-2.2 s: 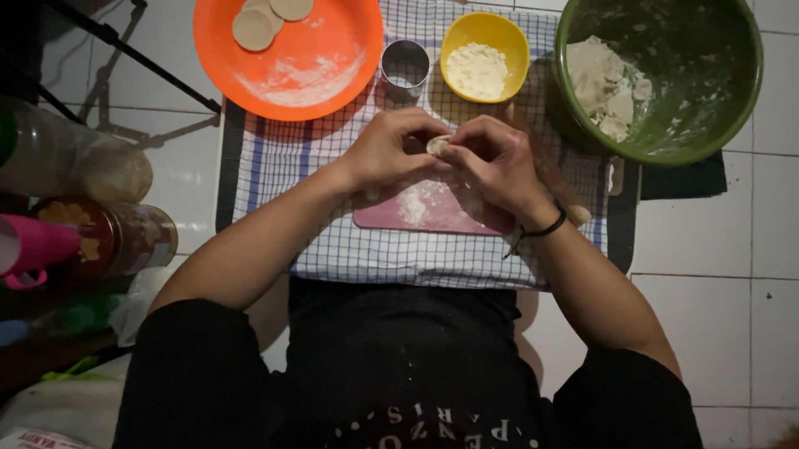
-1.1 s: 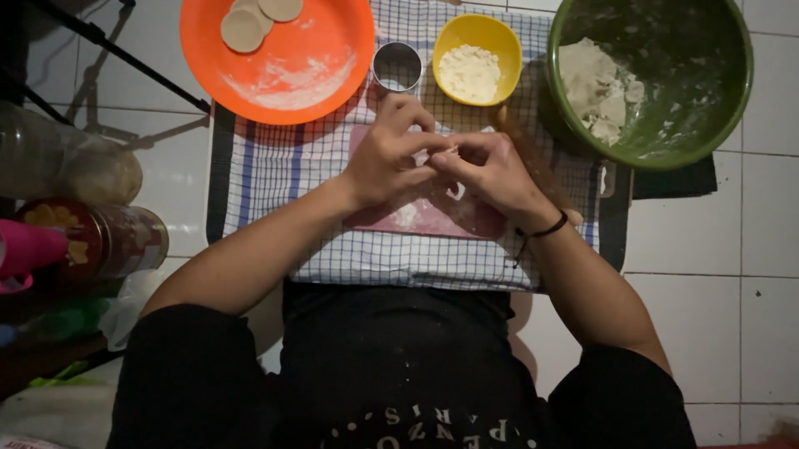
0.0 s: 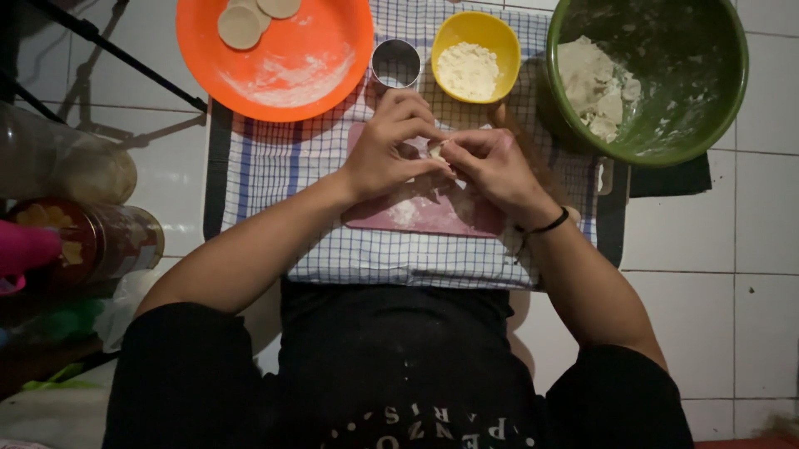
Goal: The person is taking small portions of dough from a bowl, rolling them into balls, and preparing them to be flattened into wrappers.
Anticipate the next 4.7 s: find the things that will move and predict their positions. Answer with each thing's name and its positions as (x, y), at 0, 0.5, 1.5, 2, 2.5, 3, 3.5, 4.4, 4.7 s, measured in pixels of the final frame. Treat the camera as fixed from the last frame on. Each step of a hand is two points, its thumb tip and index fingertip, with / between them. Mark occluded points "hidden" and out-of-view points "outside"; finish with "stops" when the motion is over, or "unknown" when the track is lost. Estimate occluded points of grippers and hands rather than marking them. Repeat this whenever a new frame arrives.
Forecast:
small piece of dough: (438, 150) (437, 134) (448, 124) (446, 128) (446, 130) (446, 129) (449, 139) stops
left hand: (452, 171)/(446, 141) (452, 156)/(442, 118) (451, 128)/(451, 103) (451, 142)/(447, 116) (465, 150)/(458, 129) (451, 132)/(448, 109) (453, 133)/(453, 115) (453, 138)/(452, 127) (452, 134)/(451, 122)
right hand: (438, 146)/(435, 153) (455, 131)/(440, 129) (451, 126)/(448, 118) (447, 129)/(445, 119) (451, 137)/(452, 131) (444, 139)/(447, 125) (473, 122)/(474, 102) (611, 118)/(557, 118) (639, 119)/(566, 128)

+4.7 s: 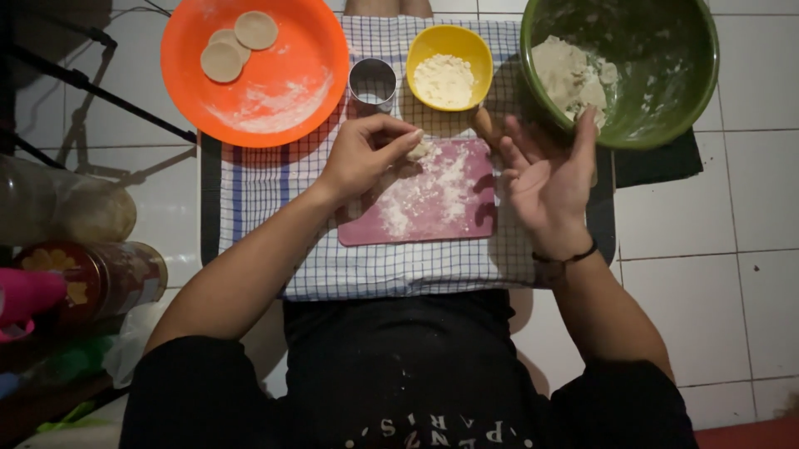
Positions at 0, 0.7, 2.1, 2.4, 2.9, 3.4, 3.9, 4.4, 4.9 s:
small piece of dough: (418, 148) (420, 154) (423, 157) (420, 150) (421, 150) (423, 147) (423, 157) (423, 163) (425, 166)
large green bowl of dough: (619, 57) (618, 55) (601, 43) stops
small yellow bowl of flour: (449, 69) (449, 69) (446, 76) (440, 82) stops
left hand: (425, 141)/(423, 130) (423, 144)/(422, 133) (426, 147)/(423, 135) (424, 135)/(421, 127) (418, 139)/(423, 137) (419, 172)/(432, 131) (421, 177)/(432, 144) (423, 184)/(433, 150) (425, 187)/(430, 154)
right hand: (599, 107)/(534, 123) (575, 126)/(557, 124) (459, 115)/(459, 115) (454, 141)/(449, 99) (469, 124)/(462, 106) (438, 118)/(433, 111) (447, 106)/(441, 99) (453, 96)/(446, 91) (445, 140)/(440, 144)

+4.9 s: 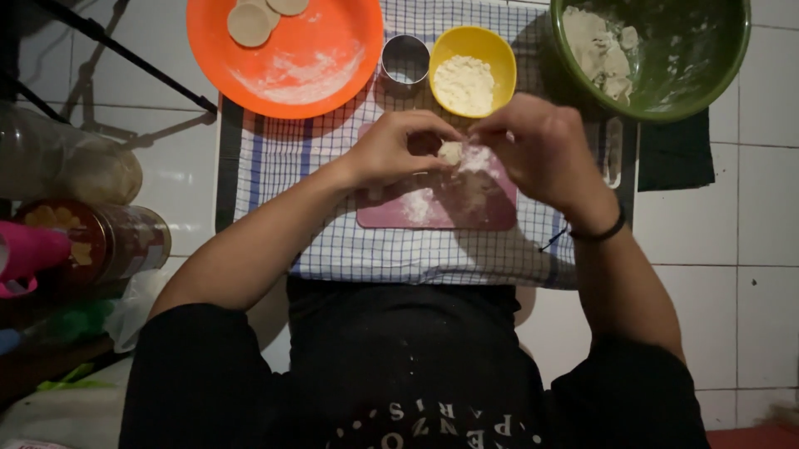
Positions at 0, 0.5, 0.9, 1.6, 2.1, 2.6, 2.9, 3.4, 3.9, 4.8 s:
left hand: (448, 175)/(456, 142) (442, 171)/(461, 145) (449, 173)/(460, 136) (441, 172)/(459, 138) (446, 175)/(458, 140) (443, 172)/(460, 136) (443, 171)/(458, 134) (443, 177)/(454, 145) (446, 173)/(455, 142) (452, 151)/(456, 134)
right hand: (475, 128)/(470, 132) (467, 136)/(454, 140) (469, 138)/(465, 142) (472, 137)/(460, 137) (460, 152)/(460, 158) (461, 145)/(461, 151) (457, 147)/(466, 143) (455, 147)/(454, 167) (452, 160)/(457, 150) (451, 165)/(456, 144)

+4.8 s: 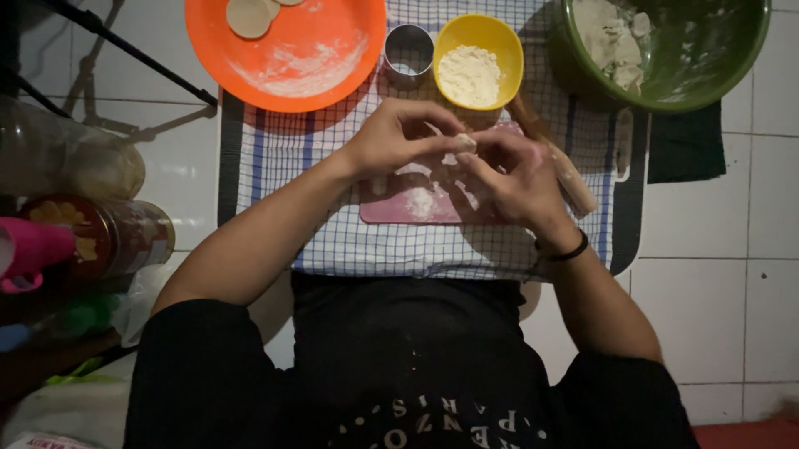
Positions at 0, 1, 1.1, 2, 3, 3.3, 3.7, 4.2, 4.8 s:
small piece of dough: (463, 143) (454, 141) (453, 136) (456, 142) (467, 140) (456, 147) (443, 156) (448, 131) (452, 128)
left hand: (458, 145)/(462, 128) (449, 142)/(468, 124) (451, 142)/(464, 124) (452, 133)/(456, 129) (458, 141)/(459, 141) (452, 145)/(454, 136) (440, 171)/(453, 144) (446, 138)/(448, 115) (449, 123)/(451, 116)
right hand: (456, 159)/(462, 137) (495, 99)/(498, 89) (493, 101)/(498, 96) (481, 128)/(471, 120) (461, 146)/(461, 141) (455, 148)/(450, 147) (466, 132)/(465, 112) (466, 141)/(449, 140) (457, 137)/(457, 171)

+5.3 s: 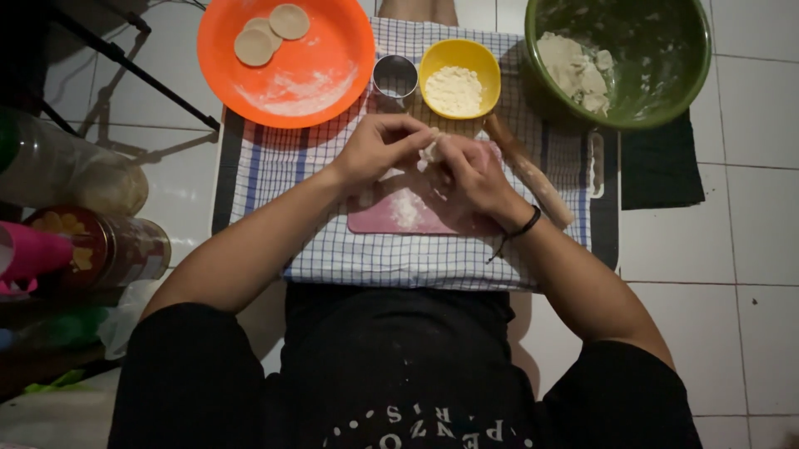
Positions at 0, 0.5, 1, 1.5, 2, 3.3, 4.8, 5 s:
small piece of dough: (431, 147) (443, 137) (444, 137) (436, 140) (453, 139) (434, 139) (430, 127) (429, 133)
left hand: (436, 134)/(437, 137) (443, 144)/(441, 121) (440, 134)/(441, 118) (436, 124)/(442, 122) (434, 126)/(441, 119) (441, 136)/(439, 129) (425, 114)/(429, 101) (425, 121)/(429, 105)
right hand: (434, 143)/(441, 185) (447, 125)/(436, 154) (448, 135)/(438, 155) (447, 137)/(426, 146) (460, 125)/(436, 127) (437, 152)/(441, 92) (431, 141)/(423, 141) (431, 141)/(423, 143)

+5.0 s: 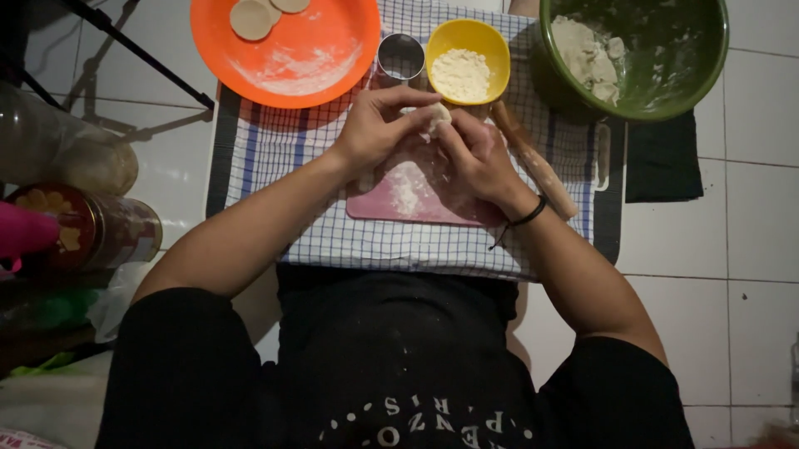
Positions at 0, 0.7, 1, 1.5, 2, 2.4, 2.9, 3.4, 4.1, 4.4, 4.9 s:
left hand: (434, 108)/(439, 91) (438, 122)/(439, 117) (434, 126)/(437, 112) (439, 124)/(438, 121) (427, 129)/(437, 129) (436, 135)/(432, 131) (438, 128)/(441, 119) (434, 116)/(435, 117) (432, 124)/(433, 124) (443, 128)/(439, 114) (437, 131)/(434, 122)
right hand: (438, 128)/(430, 130) (429, 153)/(426, 142) (436, 146)/(436, 149) (421, 150)/(440, 150) (433, 145)/(432, 151) (435, 147)/(437, 148) (436, 139)/(431, 150) (439, 147)/(431, 140) (439, 150)/(431, 137) (433, 140)/(432, 138) (431, 144)/(433, 137)

